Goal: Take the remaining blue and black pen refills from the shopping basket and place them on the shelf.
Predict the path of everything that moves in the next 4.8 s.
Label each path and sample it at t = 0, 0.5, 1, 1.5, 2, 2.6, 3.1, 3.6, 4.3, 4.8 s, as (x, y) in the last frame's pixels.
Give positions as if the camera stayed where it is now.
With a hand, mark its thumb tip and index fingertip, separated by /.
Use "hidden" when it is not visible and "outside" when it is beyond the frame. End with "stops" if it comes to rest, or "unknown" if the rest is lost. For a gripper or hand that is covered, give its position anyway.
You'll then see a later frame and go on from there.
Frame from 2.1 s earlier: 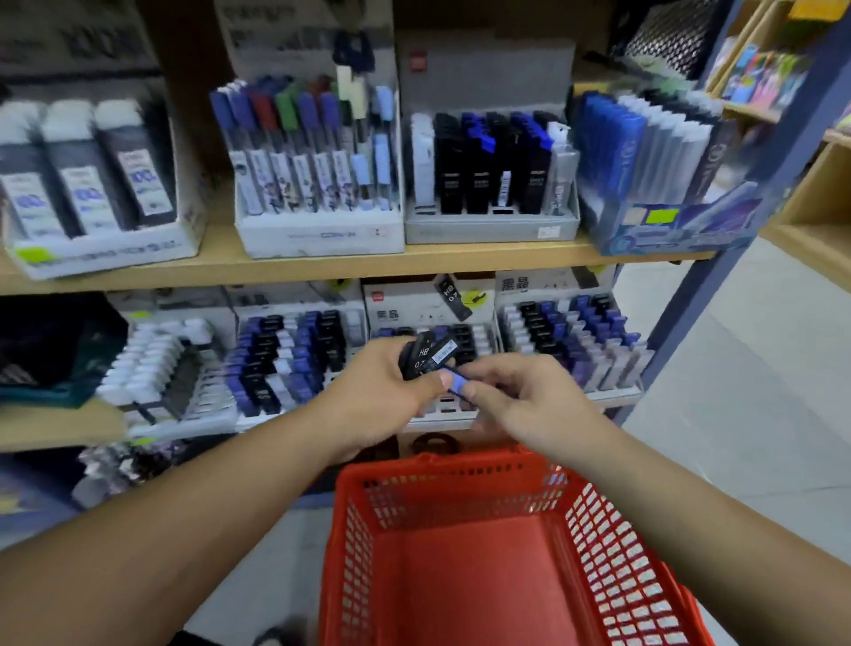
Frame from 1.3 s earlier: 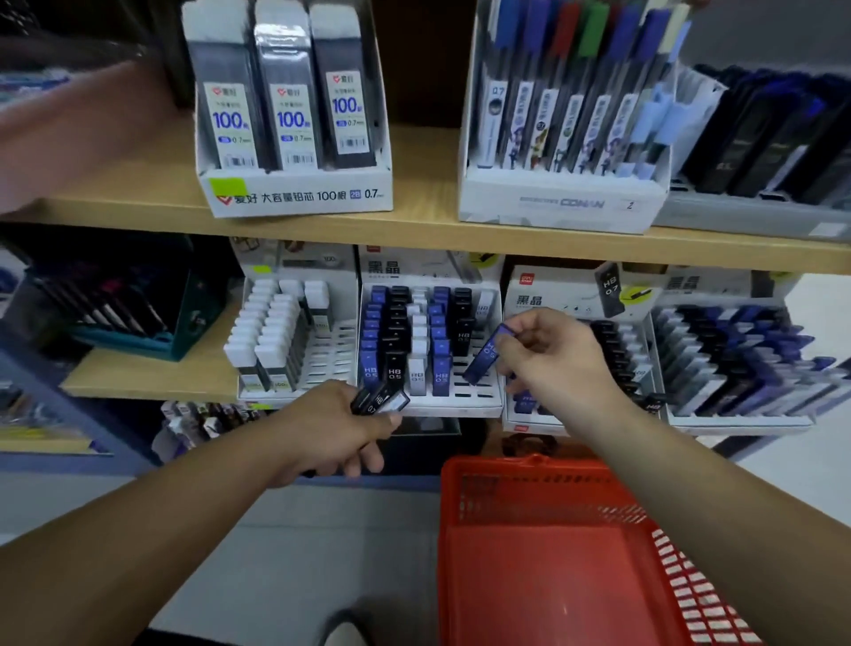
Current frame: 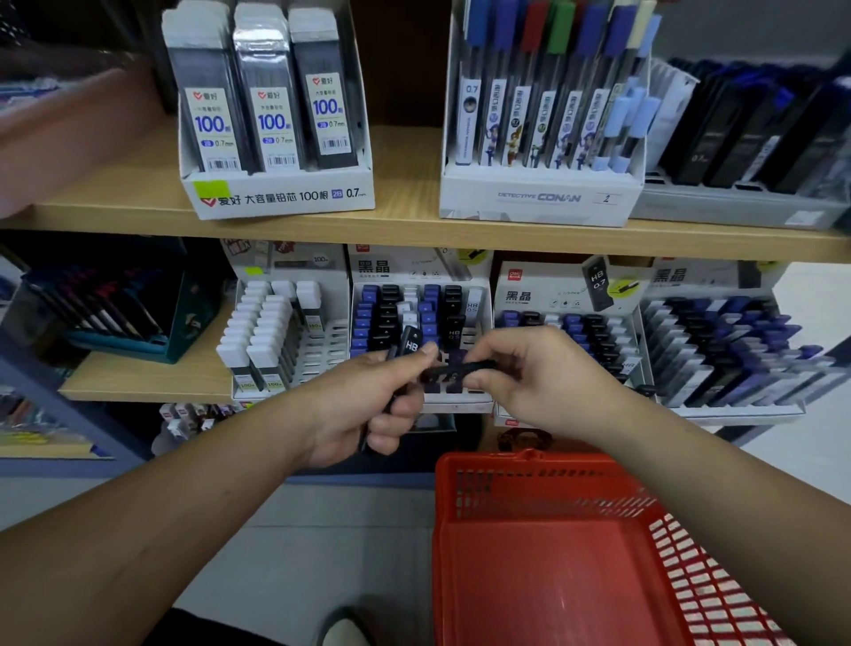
black HB 0.5 refill case: (459, 369) (440, 397) (448, 384) (446, 320) (451, 320) (456, 334) hidden hidden hidden hidden
black HB 0.7 refill case: (401, 367) (455, 374) (511, 382) (537, 379) (544, 372) (538, 368) (550, 356) (576, 326) (621, 335) (639, 362)
black HB 0.7 refill case: (406, 352) (494, 343) (523, 350) (543, 353) (548, 356) (550, 361) (567, 338) (691, 335) (697, 362) (718, 355)
left hand: (439, 349)/(440, 379) (465, 342)/(479, 398) (466, 318)/(477, 344) (420, 308)/(431, 314) (449, 317)/(454, 304) (443, 313)/(449, 299) (491, 294)/(499, 297) (551, 334)/(543, 327) (616, 347)/(619, 343) (631, 348)/(648, 331)
right hand: (469, 378)/(466, 376) (452, 353)/(454, 363) (479, 348)/(466, 365) (503, 351)/(507, 361) (517, 317)/(513, 355) (524, 328)/(514, 356) (549, 339)/(539, 354) (677, 339)/(675, 347) (699, 376)/(674, 365) (732, 353)/(730, 349)

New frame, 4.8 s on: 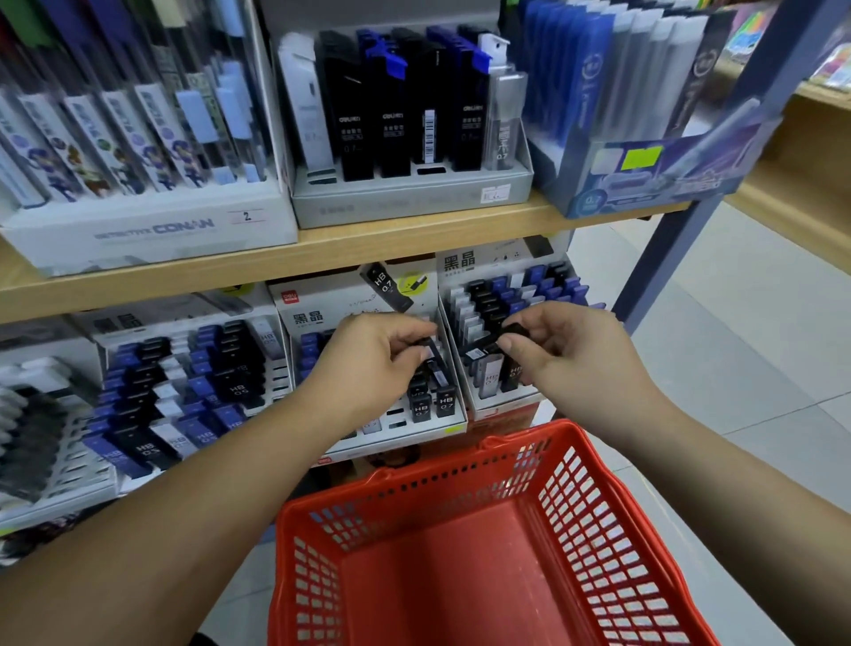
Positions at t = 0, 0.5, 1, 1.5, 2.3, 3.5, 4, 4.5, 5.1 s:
black HB 0.7 refill case: (432, 364) (415, 338) (378, 337) (360, 362) (385, 373) (385, 406) (337, 426) stops
black HB 0.7 refill case: (493, 342) (483, 349) (452, 355) (422, 360) (437, 369) (410, 402) (390, 416) stops
left hand: (422, 351)/(436, 328) (397, 335)/(405, 330) (373, 356)/(386, 326) (360, 358)/(356, 324) (383, 370)/(406, 350) (382, 391)/(399, 392) (362, 381)/(368, 377) (344, 401)/(321, 350) (293, 452)/(292, 389)
right hand: (506, 337)/(503, 333) (501, 337)/(494, 331) (474, 343)/(469, 357) (439, 366)/(445, 357) (449, 353)/(441, 334) (403, 410)/(398, 400) (389, 406)/(380, 397) (398, 396)/(399, 351) (406, 419)/(420, 397)

